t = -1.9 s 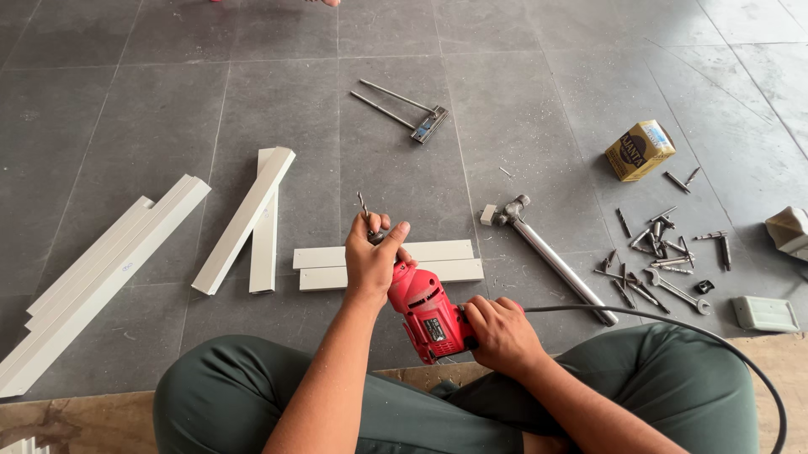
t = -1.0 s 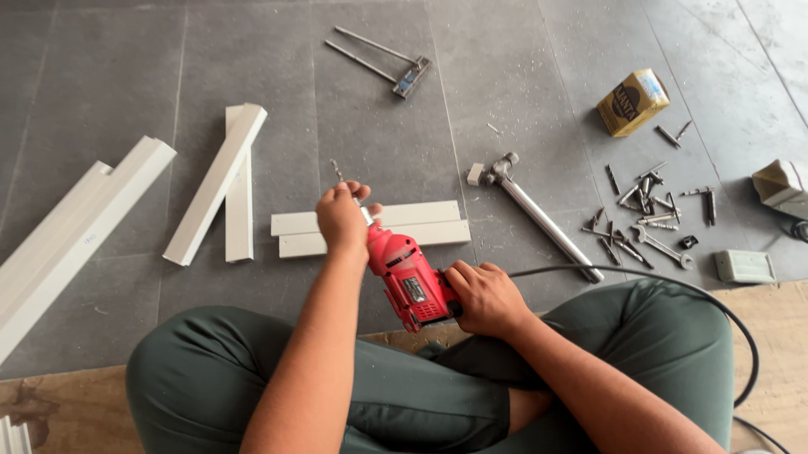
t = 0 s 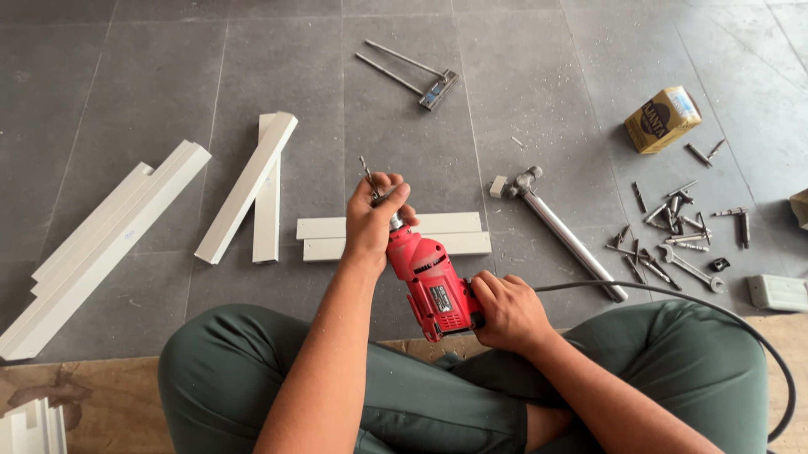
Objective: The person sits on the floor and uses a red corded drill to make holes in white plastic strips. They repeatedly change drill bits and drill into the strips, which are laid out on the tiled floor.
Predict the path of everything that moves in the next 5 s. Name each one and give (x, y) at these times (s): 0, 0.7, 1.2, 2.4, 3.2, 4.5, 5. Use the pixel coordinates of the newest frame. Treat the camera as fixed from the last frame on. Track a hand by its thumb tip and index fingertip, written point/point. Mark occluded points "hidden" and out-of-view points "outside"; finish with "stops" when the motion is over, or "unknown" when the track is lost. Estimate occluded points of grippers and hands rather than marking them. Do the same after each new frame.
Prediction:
red corded drill: (432, 284) (432, 285) (429, 284) (433, 283) (443, 282) (443, 287) (458, 268)
left hand: (404, 183)/(392, 183) (366, 170)/(386, 190) (359, 169)/(383, 185) (414, 212)/(408, 225) (414, 211)/(407, 223) (411, 220)/(405, 230) (423, 201)/(421, 220)
right hand: (481, 319)/(476, 290) (483, 313)/(478, 290) (483, 310)/(480, 293) (491, 308)/(482, 289) (495, 304)/(489, 278) (500, 303)/(491, 278) (496, 303)/(467, 269)

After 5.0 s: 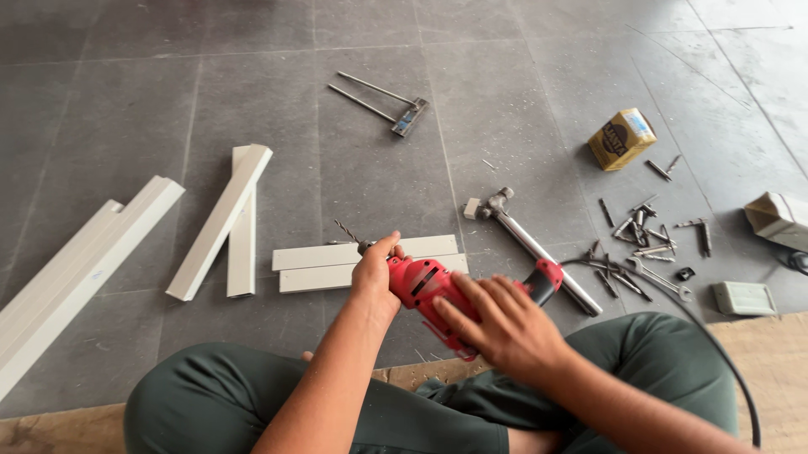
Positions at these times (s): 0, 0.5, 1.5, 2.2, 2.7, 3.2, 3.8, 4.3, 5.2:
red corded drill: (432, 295) (569, 225) (556, 229) (490, 212) (495, 214) (494, 212) stops
left hand: (396, 229)/(394, 247) (447, 282)/(413, 226) (438, 273)/(424, 235) stops
right hand: (471, 328)/(438, 298) (577, 257)/(550, 198) (564, 255)/(541, 208) (501, 235)/(490, 205) (518, 238)/(491, 206) (520, 233)/(490, 201) (522, 234)/(490, 202) (521, 232)/(490, 200) (521, 226)/(486, 203)

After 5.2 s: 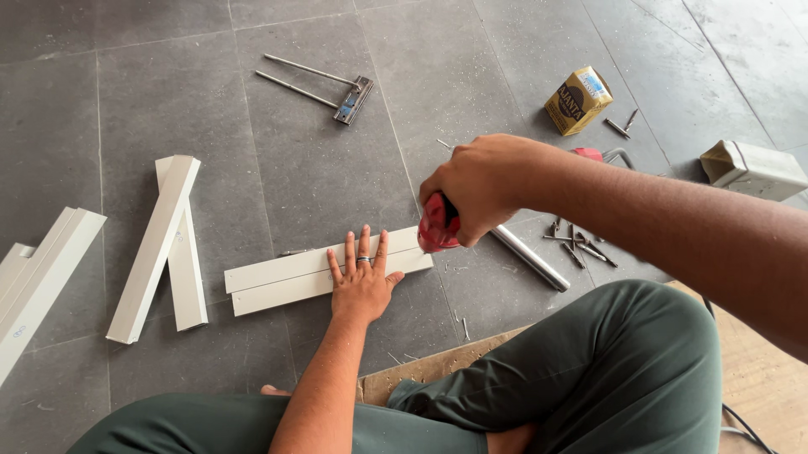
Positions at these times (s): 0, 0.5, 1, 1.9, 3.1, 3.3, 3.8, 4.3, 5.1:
red corded drill: (439, 221) (441, 219) (443, 218) (439, 218) (577, 214) (582, 210) (584, 214) (572, 199) (557, 204)
right hand: (475, 236)/(436, 210) (477, 236)/(438, 208) (480, 240)/(440, 209) (473, 237)/(442, 211) (632, 226)/(571, 220) (634, 227)/(575, 206) (635, 225)/(575, 211) (619, 208)/(565, 198) (574, 230)/(548, 191)

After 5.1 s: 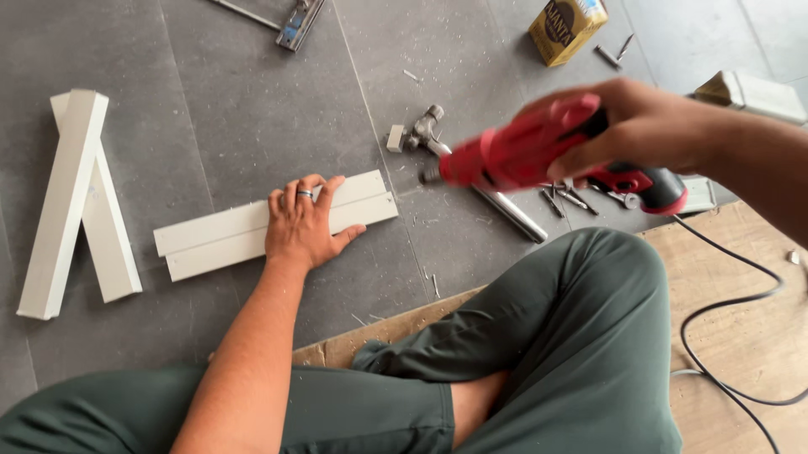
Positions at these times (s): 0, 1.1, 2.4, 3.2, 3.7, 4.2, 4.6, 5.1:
red corded drill: (537, 143) (410, 160) (390, 158) (383, 161) stops
right hand: (556, 175)/(526, 127) (431, 196)/(415, 139) (438, 172)/(388, 140) (433, 166)/(382, 144) (436, 171)/(386, 146) (434, 167)/(383, 147) (433, 168)/(380, 145) (441, 164)/(387, 147)

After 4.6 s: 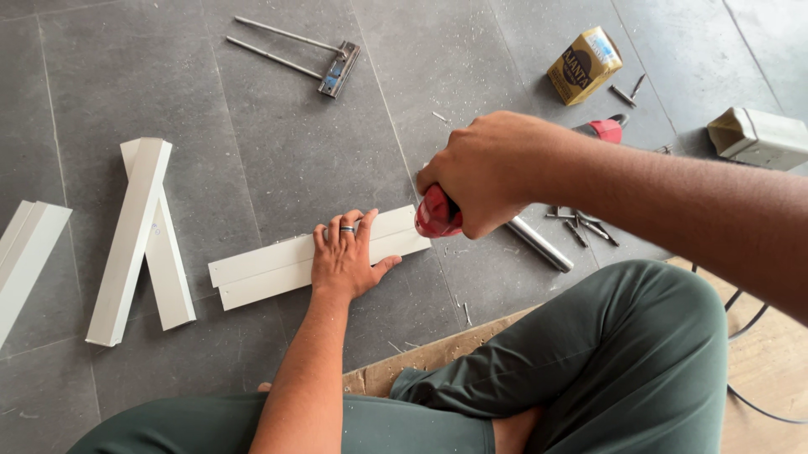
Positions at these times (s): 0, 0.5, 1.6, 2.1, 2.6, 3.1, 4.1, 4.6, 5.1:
red corded drill: (438, 211) (439, 210) (442, 208) (442, 208) (443, 208) (443, 205) (443, 206) (450, 215) (569, 159)
right hand: (485, 216)/(433, 193) (492, 212)/(438, 195) (492, 212)/(437, 192) (488, 213)/(438, 192) (489, 209)/(444, 193) (492, 211)/(441, 192) (491, 207)/(441, 196) (496, 218)/(443, 207) (580, 196)/(563, 133)

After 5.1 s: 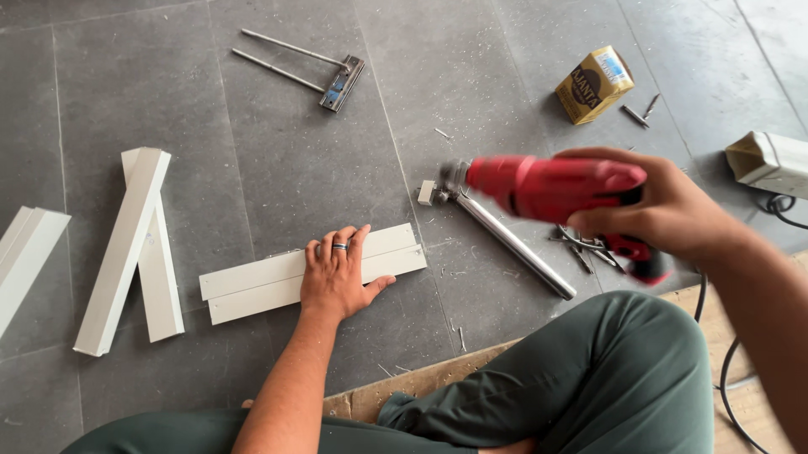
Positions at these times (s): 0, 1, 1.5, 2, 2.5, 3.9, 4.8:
red corded drill: (566, 189) (535, 169) (555, 159) (550, 158) (552, 157) (551, 157) (564, 149)
left hand: (393, 282)/(362, 228) (396, 278)/(366, 227) (394, 280)/(364, 230) (394, 278)/(365, 227) (387, 279)/(360, 231) (383, 280)/(358, 230) (401, 273)/(378, 224)
right hand: (577, 229)/(561, 161) (554, 178)/(527, 178) (568, 170)/(542, 168) (562, 178)/(541, 168) (563, 177)/(541, 168) (561, 179)/(536, 170) (573, 173)/(548, 160)

